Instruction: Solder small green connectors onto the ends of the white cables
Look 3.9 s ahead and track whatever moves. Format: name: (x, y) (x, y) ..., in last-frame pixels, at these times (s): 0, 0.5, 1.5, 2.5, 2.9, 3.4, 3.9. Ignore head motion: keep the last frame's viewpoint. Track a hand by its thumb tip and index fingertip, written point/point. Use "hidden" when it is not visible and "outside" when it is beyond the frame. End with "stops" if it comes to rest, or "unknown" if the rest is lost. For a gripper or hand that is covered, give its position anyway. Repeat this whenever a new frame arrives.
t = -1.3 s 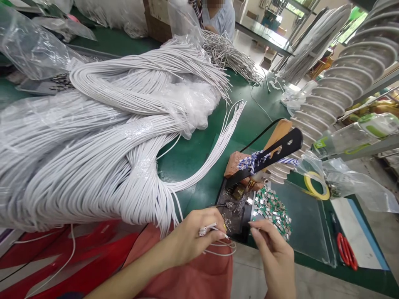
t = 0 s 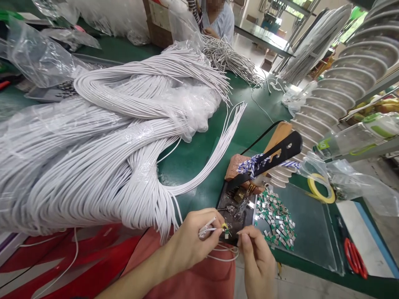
small bunch of white cables: (207, 229) (212, 224) (211, 222) (209, 229) (208, 227) (209, 223) (205, 222)
small green connector: (226, 234) (231, 230) (231, 231) (230, 228) (230, 226) (230, 225) (227, 220)
left hand: (219, 229)/(219, 239) (223, 224)/(222, 234) (225, 224)/(220, 234) (226, 228)/(223, 241) (225, 225)/(222, 240) (227, 221)/(224, 236) (222, 219)/(216, 234)
right hand: (243, 235)/(236, 239) (239, 231)/(237, 235) (239, 230)/(237, 237) (243, 230)/(244, 232) (235, 237)/(232, 241) (235, 231)/(231, 237) (236, 234)/(234, 233)

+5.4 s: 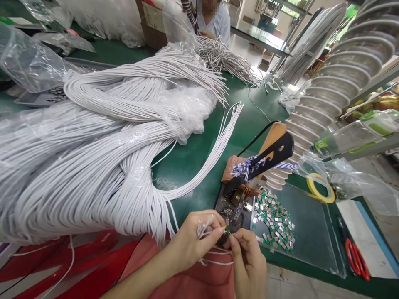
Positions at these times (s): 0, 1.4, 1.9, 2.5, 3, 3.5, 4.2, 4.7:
small bunch of white cables: (204, 230) (200, 264) (207, 283) (202, 281) (205, 235) (204, 236) (203, 241) (203, 240)
small green connector: (227, 230) (251, 272) hidden hidden hidden hidden hidden hidden
left hand: (223, 229)/(216, 243) (224, 251)/(229, 273) (235, 286)/outside (221, 287)/(223, 285) (221, 237)/(220, 245) (223, 240)/(222, 245) (222, 246)/(228, 250) (221, 246)/(227, 252)
right hand: (234, 238)/(231, 241) (254, 275)/(253, 283) unknown

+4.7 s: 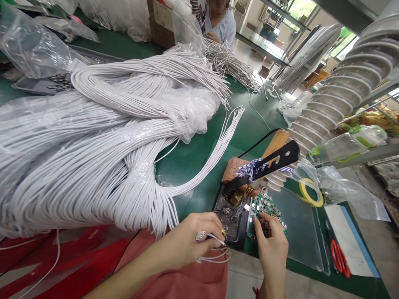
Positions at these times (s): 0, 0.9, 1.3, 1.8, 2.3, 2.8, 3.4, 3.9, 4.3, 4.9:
small bunch of white cables: (203, 237) (202, 232) (201, 230) (204, 231) (209, 228) (209, 230) (209, 229) (210, 229) (204, 228) (205, 230)
thin solder wire: hidden hidden hidden (238, 238) (232, 229) (232, 229) (233, 230) (233, 229) (230, 232) (235, 233)
left hand: (221, 243)/(226, 248) (216, 234)/(217, 242) (215, 232)/(215, 241) (215, 230)/(215, 240) (218, 227)/(220, 236) (221, 226)/(223, 236) (220, 227)/(220, 236) (221, 225)/(222, 235) (218, 226)/(216, 235) (219, 227)/(220, 238)
right hand: (256, 219)/(257, 217) (226, 238)/(223, 231) (225, 237)/(224, 230) (245, 239)/(236, 243) (234, 232)/(232, 236) (234, 230)/(233, 235) (237, 232)/(237, 240) (234, 233)/(234, 239) (232, 234)/(233, 236) (229, 231)/(230, 232)

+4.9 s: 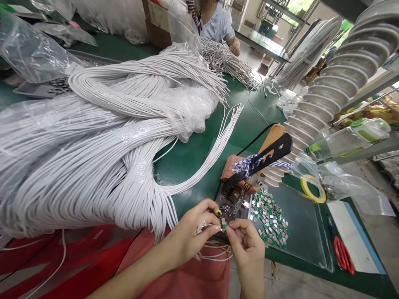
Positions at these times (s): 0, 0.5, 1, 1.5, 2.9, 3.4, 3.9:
small bunch of white cables: (203, 228) (203, 229) (203, 225) (203, 225) (183, 274) (199, 278) (207, 292)
small green connector: (224, 224) (223, 227) (225, 222) (225, 223) (221, 270) hidden hidden
left hand: (218, 225)/(219, 235) (217, 223)/(211, 238) (220, 220)/(218, 234) (222, 219)/(220, 235) (209, 262)/(212, 280) (226, 288)/(217, 295) unknown
right hand: (228, 228)/(229, 230) (239, 232)/(239, 237) (231, 230)/(229, 235) (233, 230)/(231, 235) (227, 271)/(224, 282) unknown

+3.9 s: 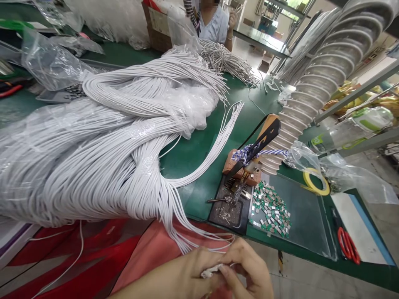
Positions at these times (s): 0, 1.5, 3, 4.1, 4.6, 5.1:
small bunch of white cables: (210, 271) (207, 226) (206, 217) (209, 212) (208, 211) (205, 213)
right hand: (223, 267)/(218, 268) (258, 209)/(260, 210) (227, 226)/(226, 220) (234, 220)/(234, 226) (236, 219)/(234, 225) (230, 218)/(228, 219)

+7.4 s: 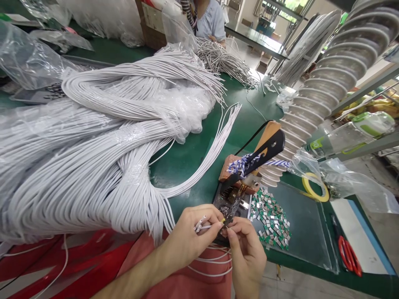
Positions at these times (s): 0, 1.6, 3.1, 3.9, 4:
small bunch of white cables: (201, 225) (204, 276) outside (202, 239) (201, 233)
left hand: (220, 221)/(217, 238) (215, 292)/outside outside (219, 250)/(214, 254) (218, 244)/(214, 249)

